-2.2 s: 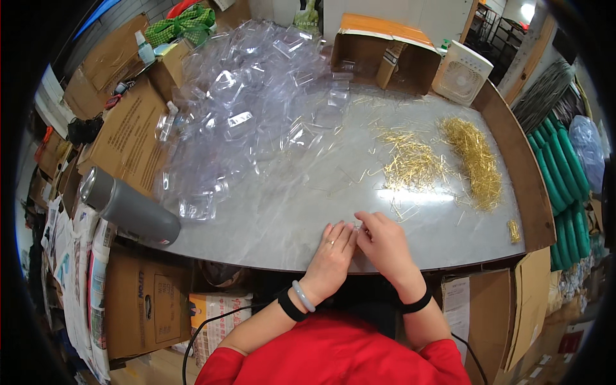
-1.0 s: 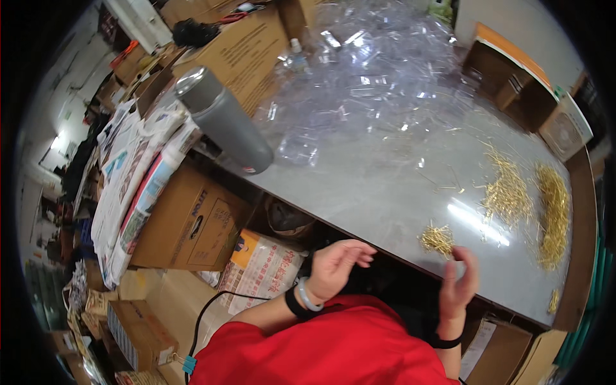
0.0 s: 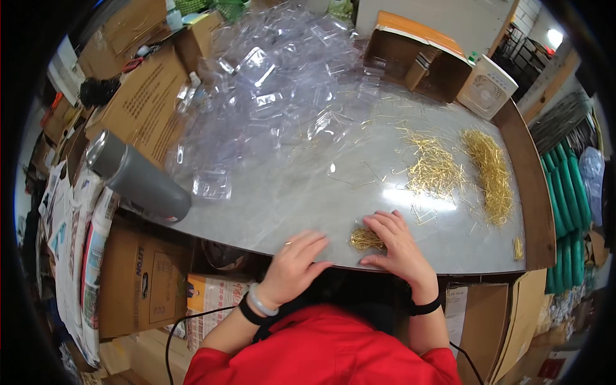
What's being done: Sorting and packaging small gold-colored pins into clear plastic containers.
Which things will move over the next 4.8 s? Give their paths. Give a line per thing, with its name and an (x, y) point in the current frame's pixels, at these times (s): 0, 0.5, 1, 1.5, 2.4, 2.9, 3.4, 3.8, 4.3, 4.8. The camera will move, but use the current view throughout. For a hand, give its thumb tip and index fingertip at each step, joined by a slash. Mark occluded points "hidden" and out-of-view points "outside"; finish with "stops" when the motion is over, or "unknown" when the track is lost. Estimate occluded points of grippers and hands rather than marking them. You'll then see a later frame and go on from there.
small bunch of gold pins: (366, 239) (372, 242) (370, 243) (359, 241) (362, 241) (357, 250) (343, 280) (357, 235) (379, 240) (379, 240)
clear plastic container: hidden hidden hidden hidden (317, 235) (348, 283) (345, 284) (357, 238) (381, 241) (381, 241)
left hand: (324, 263)/(323, 242) (360, 258)/(366, 225) (358, 248)/(369, 224) (329, 220)/(326, 209) (302, 224)/(304, 232) (322, 280)/(323, 286) (332, 282)/(328, 288) (348, 226)/(337, 231) (322, 193)/(330, 214) (372, 244)/(369, 239)
right hand: (363, 262)/(366, 219) (376, 260)/(385, 229) (370, 257)/(376, 229) (374, 250)/(370, 231) (375, 246)/(371, 231) (369, 258)/(363, 242) (357, 283)/(349, 269) (367, 234)/(361, 223) (308, 310)/(307, 266) (305, 309)/(299, 288)

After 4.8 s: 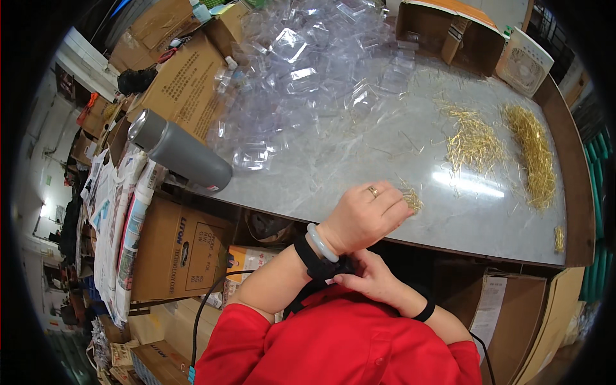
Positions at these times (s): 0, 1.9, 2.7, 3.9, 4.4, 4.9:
small bunch of gold pins: (410, 200) (404, 214) stops
clear plastic container: (411, 200) (405, 213) (406, 213) (409, 217) (408, 211) (408, 216)
left hand: (406, 212)/(402, 205) (397, 229)/(399, 198) (392, 229)/(397, 203) (392, 229)/(404, 210) (393, 228)/(399, 202) (397, 234)/(400, 201)
right hand: (336, 278)/(333, 256) (417, 223)/(417, 215) (414, 209)/(417, 206) (415, 202)/(415, 200) (413, 208)/(412, 199) (416, 228)/(421, 220)

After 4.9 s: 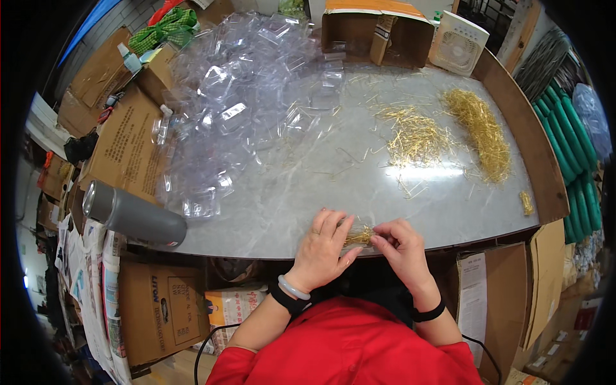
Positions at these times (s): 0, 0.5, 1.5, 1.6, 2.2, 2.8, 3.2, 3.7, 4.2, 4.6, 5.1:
small bunch of gold pins: (358, 237) (356, 237) (354, 238) (354, 238) (352, 235) (351, 233) (339, 232) (344, 224) (348, 227) (341, 232) (351, 230)
clear plastic container: (358, 235) (357, 236) (355, 236) (356, 236) (353, 232) (351, 231) (340, 230) (345, 224) (349, 227) (342, 234) (352, 230)
left hand: (356, 249)/(351, 218) (359, 251)/(349, 218) (357, 249)/(347, 218) (357, 249)/(347, 217) (354, 248)/(345, 217) (354, 246)/(344, 216) (314, 227)/(323, 202) (311, 223)/(325, 203) (338, 239)/(334, 200) (351, 249)/(342, 207) (352, 251)/(344, 206)
right hand: (374, 239)/(377, 229) (379, 231)/(378, 228) (374, 223)/(374, 217) (371, 223)/(372, 217) (351, 256)/(357, 249) (360, 242)/(366, 223) (350, 246)/(348, 224) (348, 239)/(346, 214) (356, 239)/(358, 217) (353, 234)/(349, 227) (370, 215)/(368, 208)

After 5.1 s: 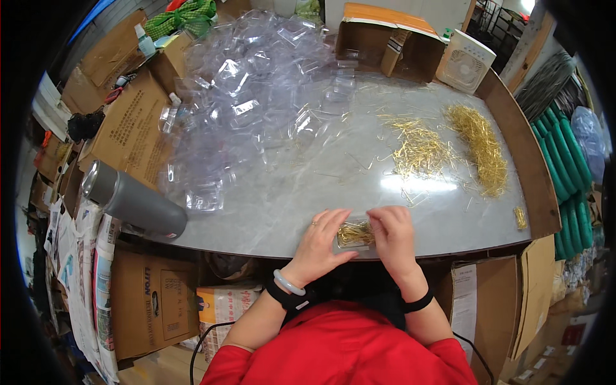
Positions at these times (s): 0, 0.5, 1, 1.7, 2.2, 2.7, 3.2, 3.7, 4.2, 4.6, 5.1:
small bunch of gold pins: (354, 234) (354, 233) (352, 225) (350, 225) (347, 224) (337, 223) (302, 212) (309, 212) stops
clear plastic container: (355, 234) (355, 233) (353, 222) (350, 222) (348, 222) (339, 223) (304, 212) (311, 212) stops
few loose gold pins: hidden hidden hidden hidden hidden hidden (405, 214) (412, 214) (412, 214) (412, 216) (380, 217)
left hand: (353, 254)/(349, 211) (352, 253)/(347, 216) (353, 245)/(340, 215) (352, 245)/(339, 214) (348, 242)/(334, 213) (339, 241)/(324, 208) (309, 231)/(287, 201) (319, 233)/(294, 202) (318, 232)/(293, 202) (317, 232)/(295, 203) (321, 244)/(305, 219)
right hand: (374, 220)/(372, 214) (425, 181)/(420, 170) (401, 131)/(399, 124) (418, 157)/(415, 148) (398, 222)/(403, 199) (385, 206)/(402, 177) (405, 204)/(398, 188) (406, 172)/(395, 157) (428, 165)/(427, 154) (408, 226)/(424, 195) (364, 193)/(360, 174)

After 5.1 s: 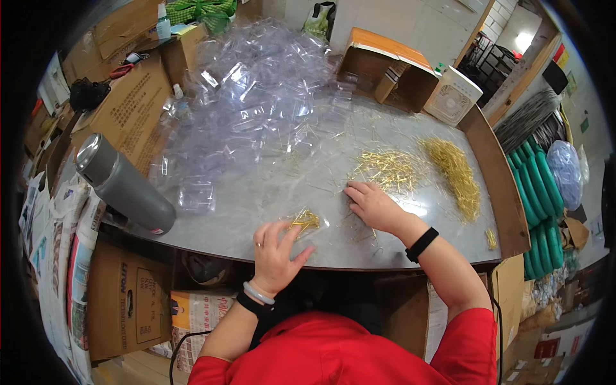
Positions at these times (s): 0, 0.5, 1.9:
few loose gold pins: (362, 232) (355, 227) (347, 238)
left hand: (309, 253)/(296, 228) (365, 271)/(339, 231) (343, 254)/(335, 222)
right hand: (350, 208)/(346, 190) (365, 241)/(376, 212) (366, 222)/(370, 203)

